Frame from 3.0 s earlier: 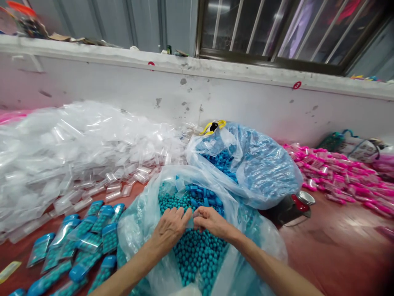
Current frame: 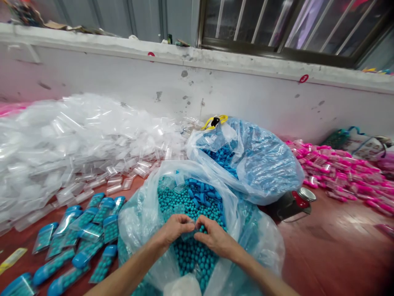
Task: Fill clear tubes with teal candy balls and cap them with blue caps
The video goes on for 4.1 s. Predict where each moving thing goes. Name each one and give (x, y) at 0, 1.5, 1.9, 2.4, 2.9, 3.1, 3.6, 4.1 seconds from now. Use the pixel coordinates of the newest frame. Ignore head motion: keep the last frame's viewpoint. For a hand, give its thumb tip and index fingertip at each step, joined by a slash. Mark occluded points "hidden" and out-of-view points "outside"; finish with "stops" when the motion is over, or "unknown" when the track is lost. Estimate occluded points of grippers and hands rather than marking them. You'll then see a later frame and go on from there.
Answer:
clear tube for teal candy: (190, 228) (178, 227) (184, 227) (188, 231) (188, 232) (187, 232) (186, 236) (189, 232)
blue cap: hidden (192, 213) (193, 214) (194, 225) (193, 225) (191, 224) (189, 228) (190, 221)
left hand: (197, 227)/(193, 229) (182, 223)/(182, 220) (190, 226)/(189, 219) (192, 233)/(194, 214) (195, 229)/(196, 220) (193, 225)/(194, 217) (193, 230)/(193, 223) unknown
right hand: (198, 235)/(196, 234) (195, 215)/(192, 216) (194, 219)/(190, 215) (198, 228)/(203, 229) (196, 225)/(198, 228) (196, 223)/(196, 229) (201, 234)/(194, 226) (182, 260)/(188, 213)

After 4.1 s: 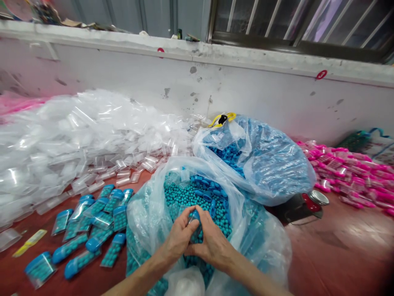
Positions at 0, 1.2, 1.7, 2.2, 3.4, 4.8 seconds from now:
clear tube for teal candy: (195, 227) (111, 207) stops
clear tube for teal candy: hidden (181, 213) hidden hidden (194, 215) (190, 221)
blue cap: (195, 216) (119, 200) stops
right hand: (187, 253)/(193, 208) (187, 218)/(185, 212) (208, 213)/(203, 208) (199, 196)/(199, 200) (208, 216)/(203, 211) (202, 223)/(198, 220)

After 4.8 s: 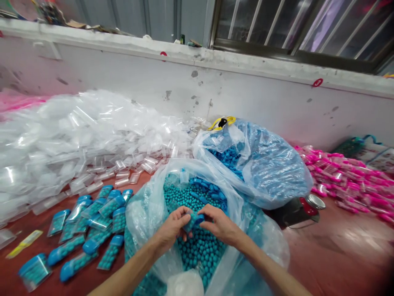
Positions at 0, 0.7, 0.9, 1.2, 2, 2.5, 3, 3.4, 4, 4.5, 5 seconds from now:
clear tube for teal candy: (189, 223) (190, 227) (192, 227) (192, 230) (189, 233) (190, 235) (191, 229) (192, 232) (137, 234) (87, 236) (87, 236)
clear tube for teal candy: hidden hidden hidden hidden hidden hidden hidden hidden (176, 211) (180, 204) (194, 237)
blue cap: (199, 218) (195, 218) (196, 219) (197, 223) (192, 224) (193, 228) (192, 218) (192, 222) (142, 226) (97, 230) (97, 230)
left hand: (193, 215)/(193, 218) (198, 223)/(195, 214) (197, 225)/(195, 211) (197, 229)/(197, 214) (197, 226)/(195, 215) (196, 230)/(195, 221) (197, 224)/(197, 210) (197, 224)/(197, 220) (120, 214)/(120, 200) (135, 224)/(137, 211) (188, 240)/(187, 240)
right hand: (201, 225)/(197, 222) (201, 218)/(193, 212) (200, 217)/(193, 214) (202, 224)/(195, 221) (200, 226)/(194, 227) (202, 225)/(200, 206) (186, 253)/(192, 210) (183, 251)/(192, 215) (193, 229)/(189, 212) (181, 207)/(178, 204) (202, 245)/(200, 238)

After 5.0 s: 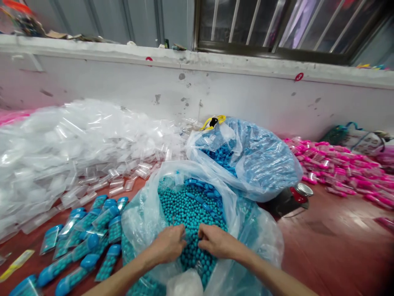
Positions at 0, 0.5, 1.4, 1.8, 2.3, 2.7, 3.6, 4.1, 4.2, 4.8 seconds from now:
clear tube for teal candy: (191, 237) (192, 233) (193, 225) (191, 233) (187, 236) (184, 236) (179, 232) stops
left hand: (186, 241)/(185, 241) (195, 219)/(196, 221) (196, 218)/(193, 224) (195, 226)/(194, 230) (194, 230)/(191, 234) (188, 227)/(190, 231) (184, 223)/(183, 227) (183, 225)/(184, 225) (182, 225)/(184, 226) (185, 226)/(185, 224)
right hand: (200, 244)/(198, 238) (200, 204)/(198, 196) (200, 206)/(200, 203) (196, 234)/(197, 226) (202, 230)/(200, 229) (199, 231)/(200, 234) (199, 217)/(197, 208) (196, 213)/(193, 213) (196, 212)/(195, 213) (200, 215)/(199, 216)

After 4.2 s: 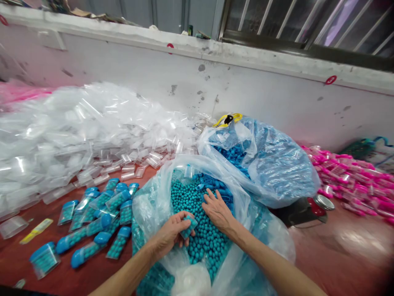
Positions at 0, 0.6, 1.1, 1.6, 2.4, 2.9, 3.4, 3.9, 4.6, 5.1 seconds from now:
clear tube for teal candy: (188, 227) (190, 227) (193, 226) (194, 227) (194, 225) (195, 228) (199, 224) (200, 224) (117, 199) (117, 199)
blue cap: hidden (206, 209) (198, 217) (198, 217) (197, 216) (199, 221) (201, 214) (200, 215) (123, 189) (123, 189)
left hand: (193, 219)/(193, 219) (196, 220)/(194, 218) (200, 222)/(198, 216) (202, 223)/(200, 211) (202, 219)/(199, 208) (202, 221)/(200, 214) (205, 218)/(202, 207) (209, 221)/(209, 210) (149, 201)/(148, 188) (197, 197)/(194, 200)
right hand: (205, 207)/(203, 209) (208, 212)/(207, 212) (205, 217)/(202, 226) (204, 216)/(208, 231) (205, 220)/(196, 210) (212, 226)/(207, 215) (199, 241)/(203, 203) (196, 245)/(201, 204) (192, 186)/(187, 185) (200, 206)/(194, 205)

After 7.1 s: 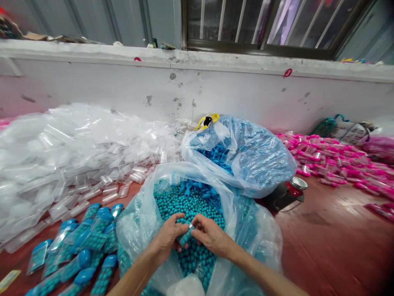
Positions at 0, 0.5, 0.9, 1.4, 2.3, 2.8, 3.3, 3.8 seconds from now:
left hand: (191, 223)/(186, 215) (189, 232)/(187, 223) (187, 227)/(184, 221) (185, 218)/(186, 218) (192, 227)/(189, 223) (189, 227)/(187, 224) (191, 229)/(191, 225) (194, 234)/(192, 230)
right hand: (194, 233)/(190, 230) (216, 207)/(212, 207) (208, 213)/(203, 211) (209, 217)/(206, 215) (192, 216)/(194, 221) (197, 224)/(198, 230) (198, 218)/(201, 225) (196, 228)/(194, 230)

